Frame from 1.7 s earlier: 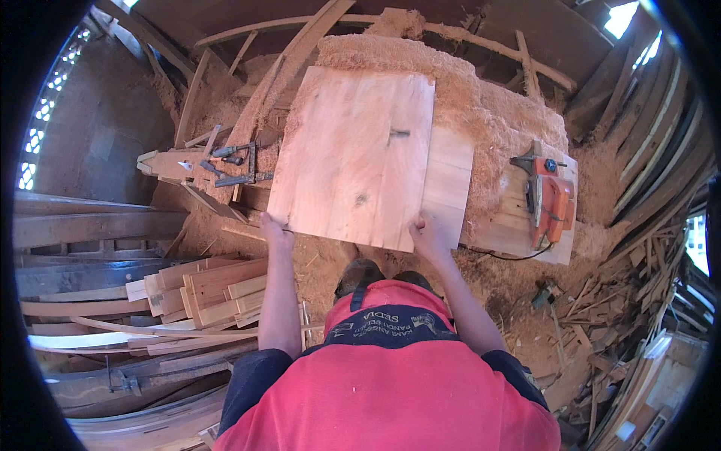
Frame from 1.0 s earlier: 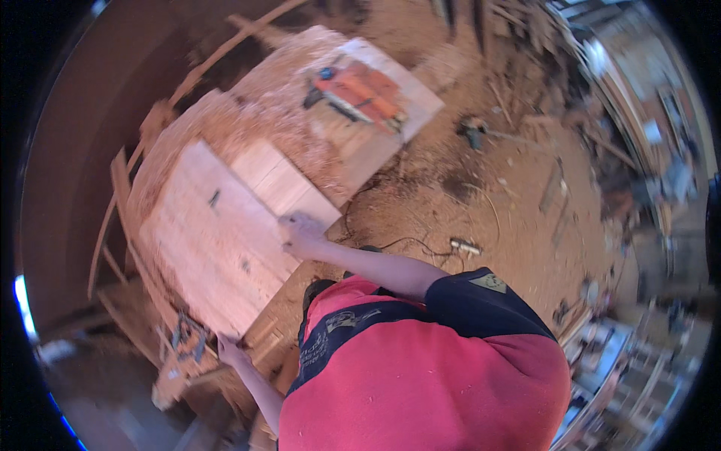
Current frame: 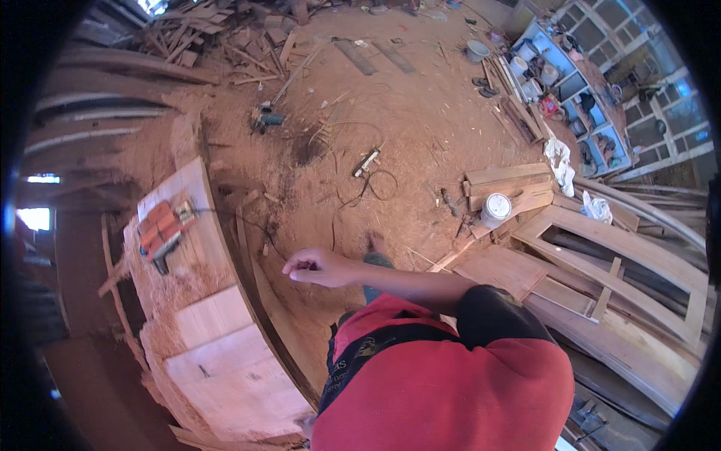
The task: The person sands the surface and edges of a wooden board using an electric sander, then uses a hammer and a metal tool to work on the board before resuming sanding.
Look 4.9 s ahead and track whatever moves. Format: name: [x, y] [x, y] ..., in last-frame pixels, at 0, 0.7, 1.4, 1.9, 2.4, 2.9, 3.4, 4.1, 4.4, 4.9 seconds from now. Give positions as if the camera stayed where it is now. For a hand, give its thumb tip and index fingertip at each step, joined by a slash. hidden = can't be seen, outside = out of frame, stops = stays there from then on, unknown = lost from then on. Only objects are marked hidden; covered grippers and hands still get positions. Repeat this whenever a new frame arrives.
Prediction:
left hand: [283, 401]/[290, 402] [311, 186]/[306, 195] [417, 54]/[406, 60] [434, 61]/[427, 67] [455, 35]/[449, 36] [463, 26]/[460, 30] [458, 37]/[455, 41] [496, 50]/[499, 58] [510, 67]/[509, 71] [508, 64]/[509, 68]
right hand: [293, 280]/[287, 274] [597, 50]/[575, 38] [513, 95]/[508, 98] [513, 97]/[513, 103] [521, 74]/[521, 79] [527, 68]/[526, 72] [529, 57]/[530, 61] [506, 38]/[506, 39] [491, 23]/[489, 24] [485, 26]/[483, 27]

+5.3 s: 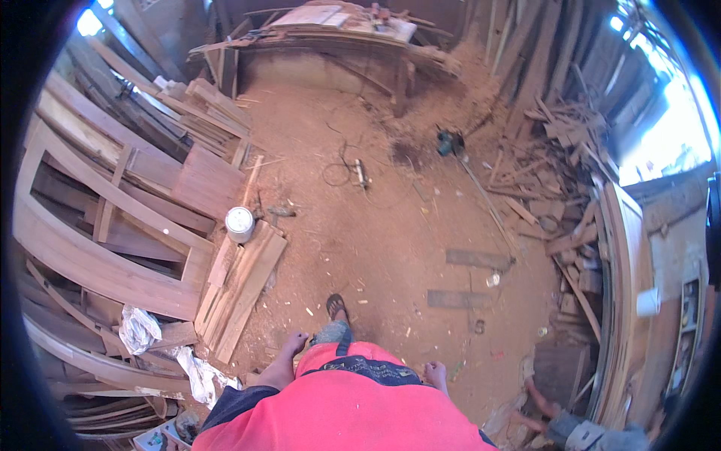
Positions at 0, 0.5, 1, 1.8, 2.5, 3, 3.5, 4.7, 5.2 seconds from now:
wide pale wooden board with dark knots: [306, 16] [306, 16] [306, 16] [306, 16] [320, 19] [321, 18] [325, 31] [316, 15] [316, 15]
metal F-clamp with grey handle: hidden [271, 36] [271, 36] [271, 36] [271, 36] [271, 36] [275, 36] [290, 17] [294, 16]
left hand: [307, 332]/[303, 339] [292, 237]/[289, 244] [282, 151]/[283, 157] [287, 27]/[283, 29] [296, 26]/[291, 30] [300, 22]/[296, 25] [276, 20]/[276, 23] [282, 12]/[283, 13] [285, 14]/[286, 14]
right hand: [426, 362]/[426, 363] [403, 272]/[405, 276] [375, 108]/[375, 111] [355, 33]/[356, 35] [335, 33]/[344, 30] [343, 32]/[351, 30] [342, 25]/[349, 26] [294, 4]/[302, 1] [295, 7]/[296, 4]

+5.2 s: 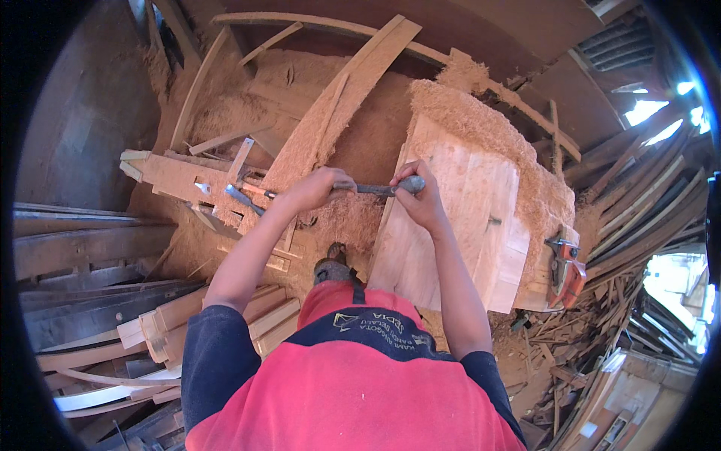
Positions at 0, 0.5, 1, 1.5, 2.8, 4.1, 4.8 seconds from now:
metal F-clamp with grey handle: [377, 188] [378, 174] [372, 172] [374, 173] [367, 174] [407, 184] [408, 180]
left hand: [350, 196]/[352, 191] [360, 167]/[361, 164] [355, 164]/[357, 161] [355, 165]/[356, 163] [350, 167]/[350, 165] [384, 177]/[381, 170] [389, 171]/[383, 165]
right hand: [398, 189]/[403, 177] [396, 166]/[404, 161] [389, 145]/[382, 154] [433, 125]/[400, 141] [390, 164]/[395, 157] [439, 182]/[441, 177] [438, 175]/[452, 165]

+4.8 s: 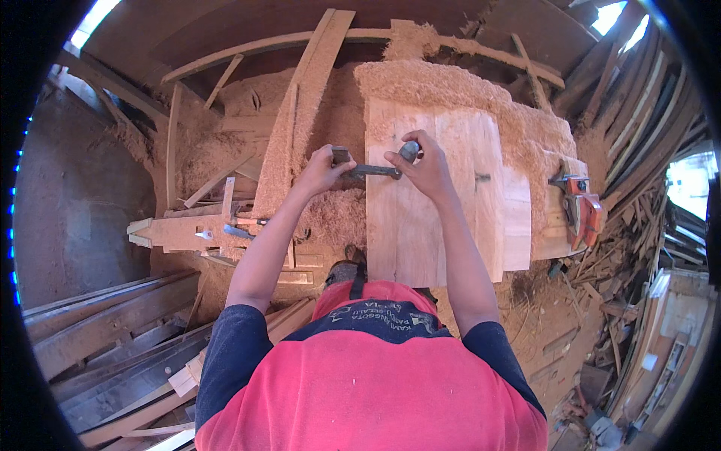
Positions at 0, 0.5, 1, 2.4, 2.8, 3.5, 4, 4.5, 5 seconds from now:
orange electric planer/sander: [581, 210] [581, 210] [581, 210] [590, 213] [581, 210] [591, 241] [525, 319] [512, 306] [510, 281]
left hand: [353, 166]/[346, 162] [354, 165]/[349, 164] [348, 164]/[344, 165] [402, 146]/[391, 150] [367, 132]/[365, 143] [399, 145]/[382, 140] [547, 332]/[559, 314] [511, 320]/[509, 307] [493, 292]/[458, 300]
right hand: [395, 155]/[407, 140] [404, 165]/[406, 139] [393, 166]/[400, 142] [577, 236]/[588, 236] [581, 219]/[586, 211] [612, 243]/[602, 245] [552, 304]/[535, 303] [522, 310]/[516, 298] [538, 288]/[533, 280]

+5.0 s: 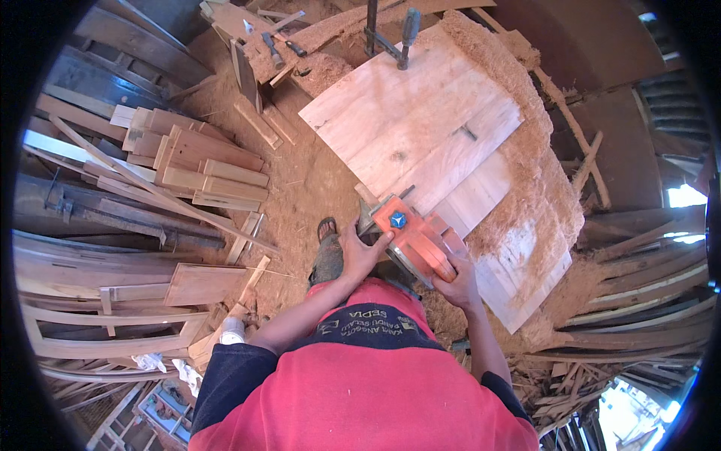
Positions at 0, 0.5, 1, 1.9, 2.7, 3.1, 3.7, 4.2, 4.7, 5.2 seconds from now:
orange electric planer/sander: [415, 240] [396, 216] [356, 168] [355, 156] [348, 154] [294, 100] [418, 229] [346, 147] [312, 117] [421, 232]
left hand: [391, 237]/[354, 218] [370, 217]/[342, 202] [331, 174]/[313, 163] [310, 165]/[295, 156] [323, 170]/[304, 159] [260, 112]/[254, 113] [382, 236]/[352, 213] [320, 165]/[302, 156] [275, 125]/[267, 124] [380, 236]/[352, 215]
right hand: [436, 277]/[438, 267] [414, 254]/[418, 241] [374, 210]/[375, 189] [352, 197]/[360, 178] [360, 198]/[369, 190] [289, 129]/[302, 123] [421, 276]/[429, 261] [355, 195]/[364, 183] [307, 149]/[318, 137] [420, 276]/[431, 263]

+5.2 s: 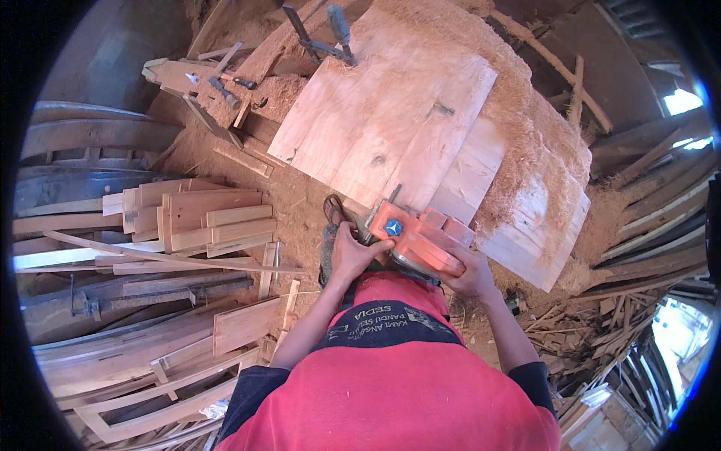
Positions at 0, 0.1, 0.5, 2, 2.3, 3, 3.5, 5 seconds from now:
orange electric planer/sander: [420, 240] [405, 233] [326, 189] [308, 178] [260, 156] [403, 232] [316, 186] [348, 197]
left hand: [388, 243]/[356, 229] [375, 235]/[344, 221] [294, 190]/[270, 182] [278, 182]/[254, 176] [233, 161]/[220, 160] [374, 236]/[341, 220] [285, 188]/[264, 181] [308, 178]/[299, 153]
right hand: [438, 274]/[445, 257] [423, 265]/[430, 248] [334, 213]/[342, 197] [312, 200]/[321, 186] [264, 175]/[274, 163] [425, 268]/[430, 247] [323, 208]/[332, 193] [360, 229]/[366, 210]

